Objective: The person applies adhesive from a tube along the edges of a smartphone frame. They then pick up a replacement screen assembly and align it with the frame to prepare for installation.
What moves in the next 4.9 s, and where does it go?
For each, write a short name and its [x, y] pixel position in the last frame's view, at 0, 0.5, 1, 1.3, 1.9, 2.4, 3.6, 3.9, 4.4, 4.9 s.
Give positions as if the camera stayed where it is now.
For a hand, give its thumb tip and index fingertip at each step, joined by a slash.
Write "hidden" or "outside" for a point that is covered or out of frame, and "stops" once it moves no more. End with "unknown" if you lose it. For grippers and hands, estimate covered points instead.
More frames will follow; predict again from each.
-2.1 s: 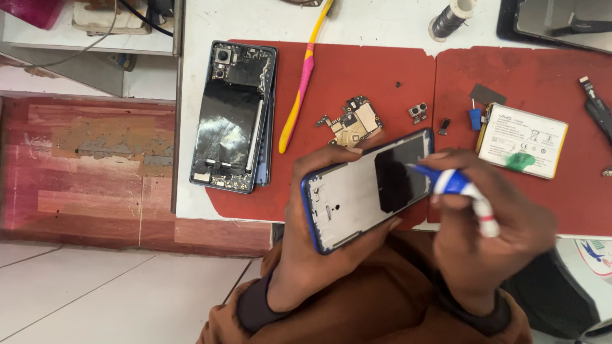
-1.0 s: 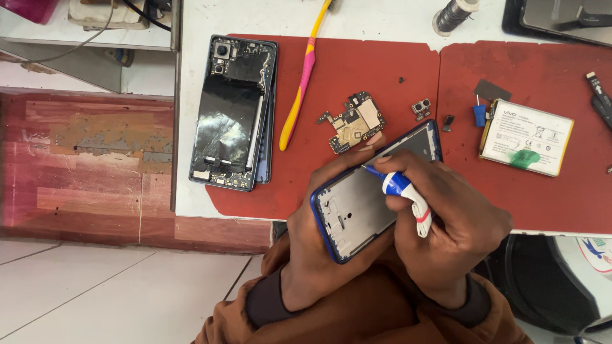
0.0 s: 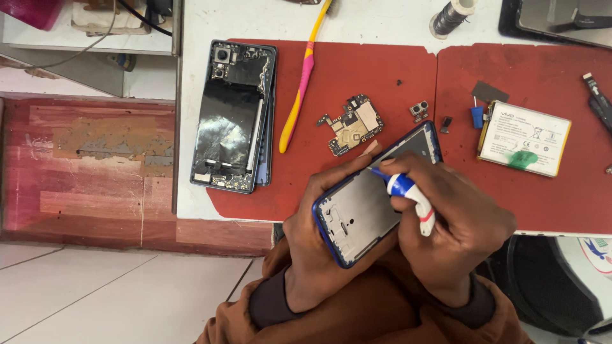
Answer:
blue and white adhesive tube: [412, 193] [419, 191] [428, 187] [426, 188] [428, 183] [427, 185] [438, 177] [440, 174] [443, 174] [449, 166]
right hand: [392, 174]/[397, 158] [397, 171]/[405, 154] [406, 165]/[411, 151] [401, 170]/[408, 153] [413, 165]/[413, 148] [420, 167]/[412, 143] [433, 166]/[425, 139] [429, 160]/[426, 139] [431, 153]/[431, 132] [435, 154]/[436, 129]

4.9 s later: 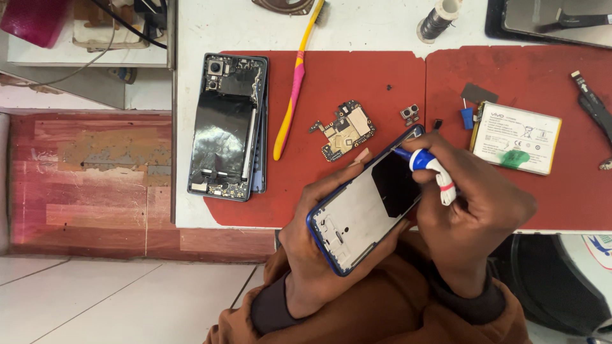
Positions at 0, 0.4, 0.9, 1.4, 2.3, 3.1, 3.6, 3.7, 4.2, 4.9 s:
blue and white adhesive tube: [435, 167] [432, 170] [438, 160] [436, 163] [441, 153] [445, 150] [447, 145] [445, 148] [450, 144] [457, 140]
right hand: [421, 156]/[420, 131] [416, 150]/[415, 129] [425, 147]/[424, 127] [426, 150]/[423, 127] [427, 141]/[426, 122] [431, 136]/[434, 118] [428, 132]/[435, 115] [430, 137]/[435, 119] [433, 136]/[438, 119] [440, 131]/[444, 116]

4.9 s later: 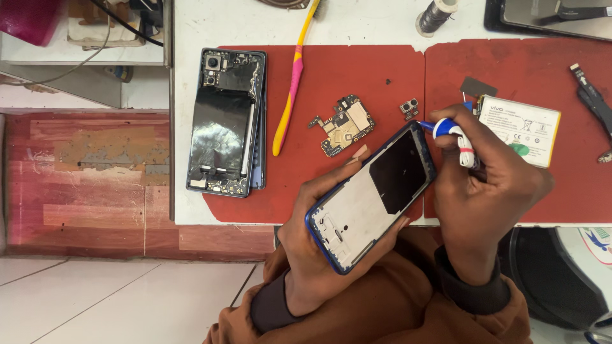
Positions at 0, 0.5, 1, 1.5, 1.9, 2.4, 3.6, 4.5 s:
blue and white adhesive tube: [458, 134] [457, 136] [460, 136] [462, 134] [462, 141] [463, 141] [469, 146] [471, 152]
right hand: [441, 124]/[445, 110] [440, 123]/[444, 109] [444, 124]/[448, 109] [448, 124]/[450, 106] [443, 135]/[451, 120] [452, 133]/[452, 113] [459, 144]/[460, 119] [468, 149]/[464, 121]

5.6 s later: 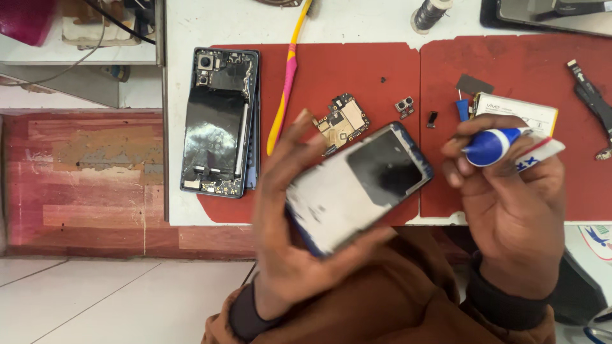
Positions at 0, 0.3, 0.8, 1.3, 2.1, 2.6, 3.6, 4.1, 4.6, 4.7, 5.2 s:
blue-edged smartphone frame: [358, 188] [357, 174] [363, 174] stops
blue and white adhesive tube: [509, 148] [484, 159] [444, 193] [439, 259] [419, 283] [386, 250] [365, 232] [367, 233] [376, 235] [379, 233] [389, 222]
small blue cap with pin: [463, 109] [463, 109] [463, 109] [463, 109] [463, 109] [441, 112] [467, 203] [459, 210] [431, 217] [420, 213] [412, 191]
left hand: [380, 227]/[313, 148] [363, 201]/[345, 159] [386, 201]/[376, 185] [382, 216]/[378, 209] [431, 298]/[450, 267] [426, 278]/[392, 214] [411, 243]/[393, 204] [409, 235]/[397, 204] [374, 231]/[400, 209] [370, 225]/[386, 204] [379, 234]/[385, 223]
right hand: [494, 144]/[478, 126] [474, 167]/[463, 158] [438, 202]/[418, 174] [411, 248]/[423, 210] [401, 264]/[395, 244] [446, 115]/[450, 94] [454, 204]/[451, 198] [446, 197]/[446, 193] [455, 204]/[436, 186] [432, 201]/[421, 184] [391, 244]/[394, 154]

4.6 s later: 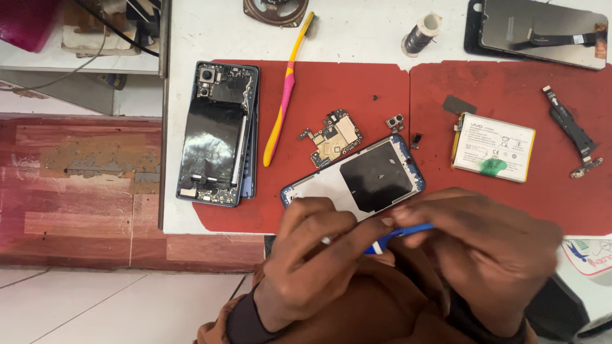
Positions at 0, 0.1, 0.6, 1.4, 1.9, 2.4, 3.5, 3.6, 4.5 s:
blue and white adhesive tube: [361, 246] [365, 245] [374, 236] [587, 102] [597, 104] stops
small blue cap with pin: [413, 229] [403, 225] [396, 205] [562, 82] [563, 74] stops
replacement screen with flex cable: [543, 32] [543, 32] [543, 32] [543, 32] [543, 32] [560, 23] outside outside hidden
left hand: [359, 241]/[384, 220] [356, 236]/[371, 216] [364, 244]/[370, 233] [268, 218]/[271, 217] [316, 202]/[298, 181] [352, 207]/[349, 151] [352, 205]/[348, 151] [351, 204]/[359, 167] [335, 207]/[369, 139]
right hand: [435, 217]/[418, 199] [414, 214]/[404, 198] [375, 254]/[380, 169] [588, 123]/[589, 101] [602, 43]/outside [592, 37]/outside [575, 26]/outside [575, 29]/outside outside

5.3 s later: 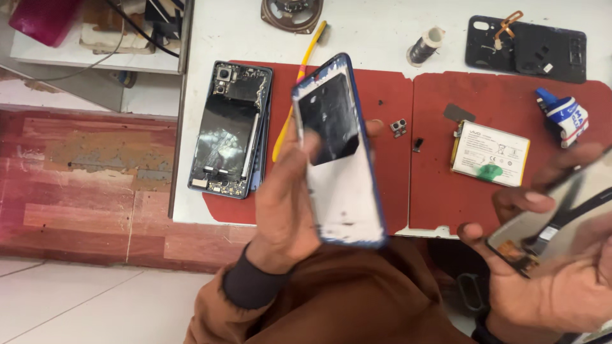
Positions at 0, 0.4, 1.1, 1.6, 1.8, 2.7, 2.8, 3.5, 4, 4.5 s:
blue-edged smartphone frame: [338, 153] [302, 108] [292, 114] [308, 120] [309, 119] [312, 125] [318, 129] [313, 127] [310, 129] [315, 132]
replacement screen with flex cable: [574, 215] [533, 197] [517, 151] [497, 158] [501, 160] [477, 169] [480, 168] [513, 172] [457, 188] [444, 188]
left hand: [307, 138]/[334, 96] [245, 114]/[314, 62] [229, 132]/[287, 84] [252, 132]/[304, 88] [254, 135]/[306, 87] [246, 130]/[320, 101] [251, 128]/[332, 105] [258, 133]/[324, 92] [281, 161]/[312, 96] [300, 170]/[314, 98]
right hand: outside/[596, 181] [583, 220]/[557, 145] [553, 208]/[493, 130] [530, 215]/[472, 125] [565, 205]/[471, 135] [525, 212]/[449, 143] [547, 211]/[454, 145] [503, 249]/[513, 143] [445, 259]/[497, 159] [433, 258]/[493, 153]

